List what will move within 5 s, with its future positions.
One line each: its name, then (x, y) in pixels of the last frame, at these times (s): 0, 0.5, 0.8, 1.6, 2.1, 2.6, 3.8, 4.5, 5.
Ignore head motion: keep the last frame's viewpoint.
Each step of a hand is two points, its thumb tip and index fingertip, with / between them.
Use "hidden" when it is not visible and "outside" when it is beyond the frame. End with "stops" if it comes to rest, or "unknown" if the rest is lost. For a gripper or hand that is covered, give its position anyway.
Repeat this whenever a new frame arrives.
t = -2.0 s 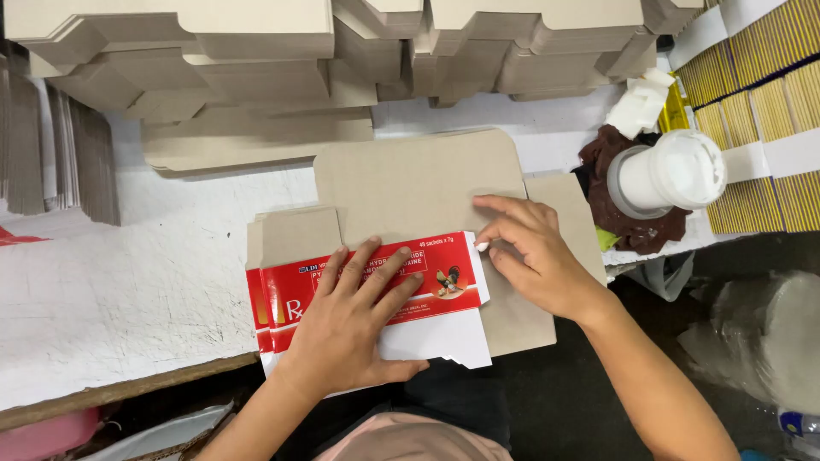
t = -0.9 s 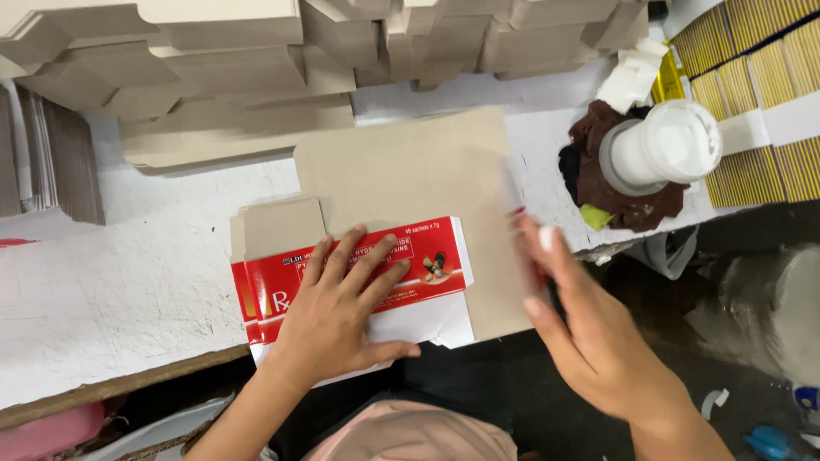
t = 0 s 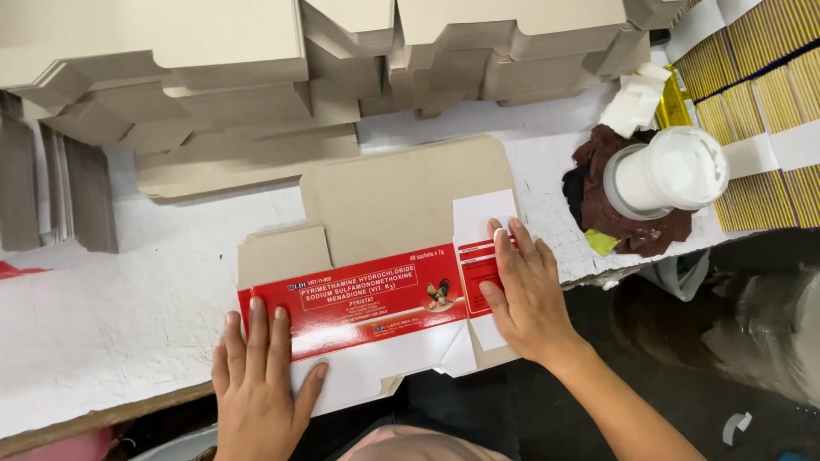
red and white printed carton blank: (333, 19) (333, 19) (333, 19) outside outside outside (439, 252) (429, 258) (431, 256)
left hand: (323, 363)/(276, 310) (323, 360)/(280, 300) (402, 339)/(378, 282) (109, 23)/(22, 45) (42, 8)/outside outside (331, 326)/(298, 269) (358, 351)/(307, 298) (360, 354)/(313, 297)
right hand: (486, 283)/(502, 228) (479, 284)/(501, 224) (478, 283)/(503, 220) (478, 288)/(500, 225) (479, 289)/(502, 228) (478, 290)/(508, 226) (518, 307)/(524, 250) (486, 364)/(505, 268) (486, 357)/(506, 265)

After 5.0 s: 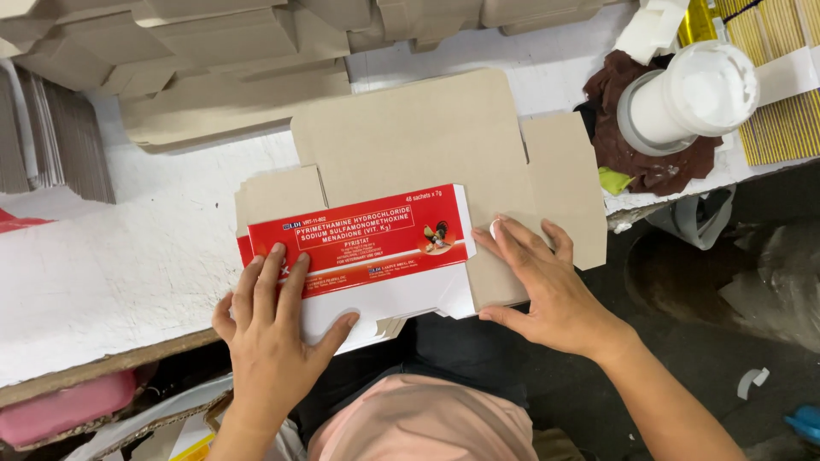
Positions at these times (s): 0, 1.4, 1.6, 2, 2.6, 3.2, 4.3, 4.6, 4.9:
red and white printed carton blank: (413, 211) (412, 213) (412, 217) (405, 222) (402, 230) (405, 227) (392, 224) stops
left hand: (352, 318)/(300, 261) (386, 316)/(343, 229) (415, 314)/(390, 210) (411, 339)/(392, 222) (415, 343)/(388, 235) (416, 339)/(389, 232) (412, 339)/(394, 230) (414, 340)/(394, 229) (349, 311)/(305, 242)
right hand: (481, 318)/(497, 221) (464, 278)/(476, 193) (464, 281)/(475, 197) (486, 243)/(499, 169) (479, 235)/(461, 213) (506, 293)/(479, 275) (482, 248)/(503, 188) stops

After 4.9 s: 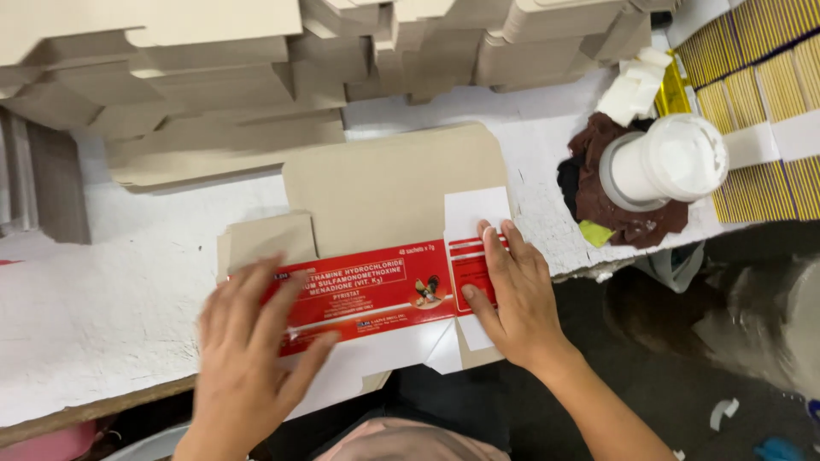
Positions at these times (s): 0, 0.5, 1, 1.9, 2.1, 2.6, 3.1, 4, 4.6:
red and white printed carton blank: (256, 17) (256, 17) (256, 17) (256, 17) (256, 17) outside (334, 233) (353, 292) (337, 281)
left hand: (340, 348)/(298, 275) (331, 357)/(277, 287) (405, 306)/(399, 251) (471, 327)/(464, 271) (472, 327)/(464, 271) (471, 333)/(463, 276) (475, 328)/(463, 273) (415, 320)/(406, 286) (318, 380)/(292, 331)
right hand: (471, 288)/(494, 227) (472, 290)/(496, 228) (471, 284)/(492, 225) (480, 280)/(503, 217) (479, 206)/(511, 112) (453, 21)/outside (473, 373)/(473, 341) (395, 253)/(385, 186) (403, 238)/(412, 171)

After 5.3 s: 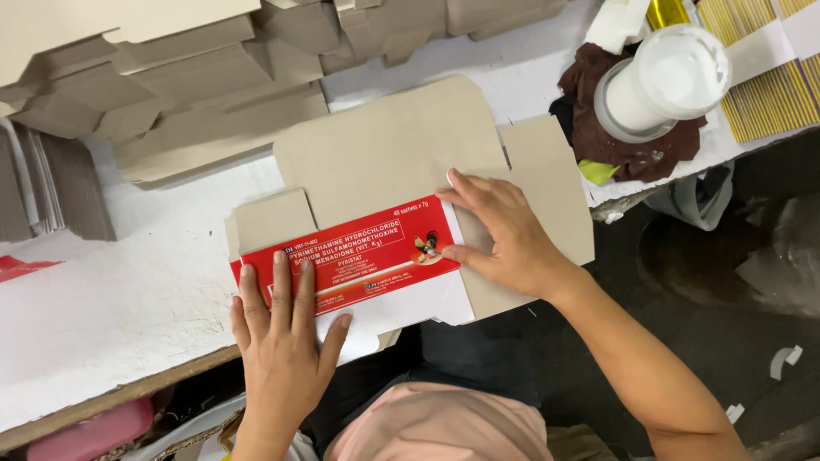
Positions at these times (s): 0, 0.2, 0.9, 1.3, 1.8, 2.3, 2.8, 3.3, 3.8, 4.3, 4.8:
red and white printed carton blank: (404, 220) (403, 219) (396, 226) (401, 228) (395, 230) (398, 232) (397, 226) (392, 230) (376, 230) stops
left hand: (347, 317)/(303, 268) (348, 317)/(306, 269) (377, 315)/(335, 251) (423, 334)/(388, 228) (422, 338)/(389, 237) (423, 335)/(390, 239) (424, 332)/(389, 237) (420, 331)/(391, 237) (418, 333)/(385, 237) (338, 331)/(283, 272) (364, 309)/(325, 252)
right hand: (446, 254)/(452, 169) (446, 258)/(453, 171) (445, 262)/(442, 177) (459, 257)/(476, 172) (505, 230)/(500, 165) (479, 226)/(450, 212) (504, 277)/(467, 263) (561, 239)/(586, 165) (474, 237)/(483, 178) (474, 242)/(483, 183) (469, 243)/(480, 182)

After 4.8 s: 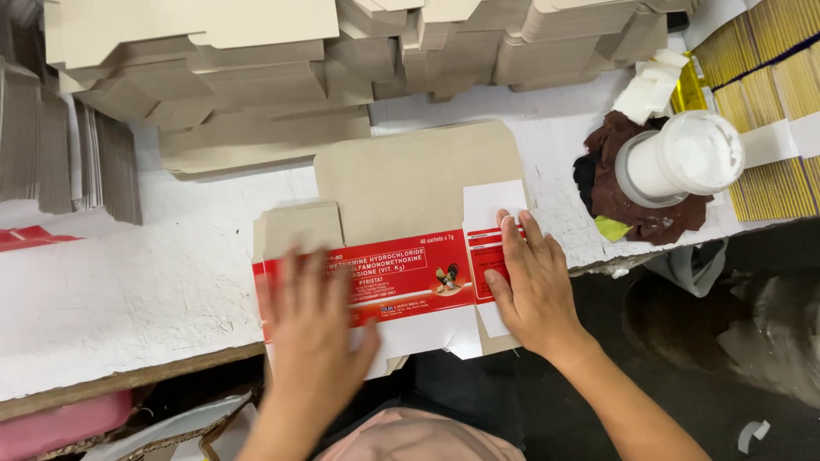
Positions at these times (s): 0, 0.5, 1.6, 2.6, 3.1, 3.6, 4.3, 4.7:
red and white printed carton blank: (301, 19) (301, 19) outside outside (409, 245) (417, 247) (431, 237) (435, 244)
left hand: (381, 323)/(353, 261) (488, 313)/(470, 251) (486, 317)/(470, 254) (484, 317)/(466, 254) (452, 391)/(434, 330) unknown
right hand: (490, 273)/(510, 217) (488, 234)/(518, 158) outside outside (466, 303)/(476, 237) (476, 279)/(503, 220) (486, 277)/(511, 222) (496, 279)/(515, 222)

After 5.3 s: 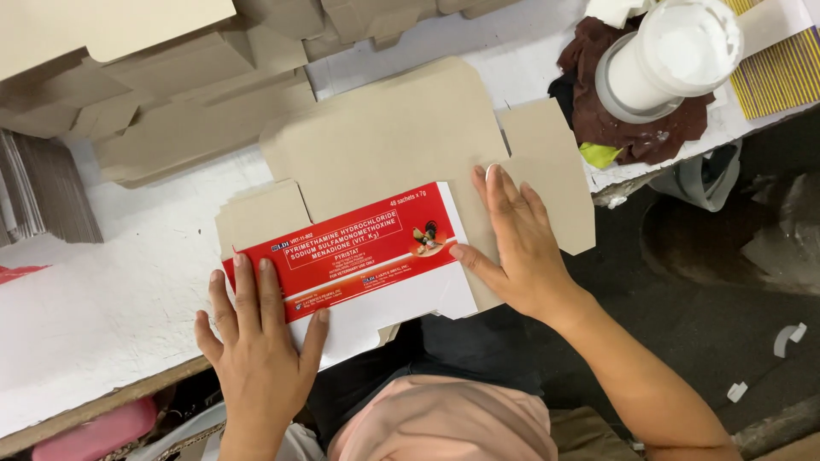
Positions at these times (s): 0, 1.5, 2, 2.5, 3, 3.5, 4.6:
red and white printed carton blank: (397, 207) (396, 215) (394, 215) (392, 214) (391, 223) (393, 220) (374, 220)
left hand: (323, 313)/(262, 266) (428, 328)/(385, 230) (432, 328)/(386, 229) (426, 328)/(387, 231) (427, 330)/(395, 231) stops
right hand: (455, 251)/(497, 164) (625, 117)/(679, 64) (627, 112)/(676, 66) (694, 113)/(691, 89) (466, 217)/(449, 197) (478, 221)/(455, 208) (479, 233)/(484, 173)

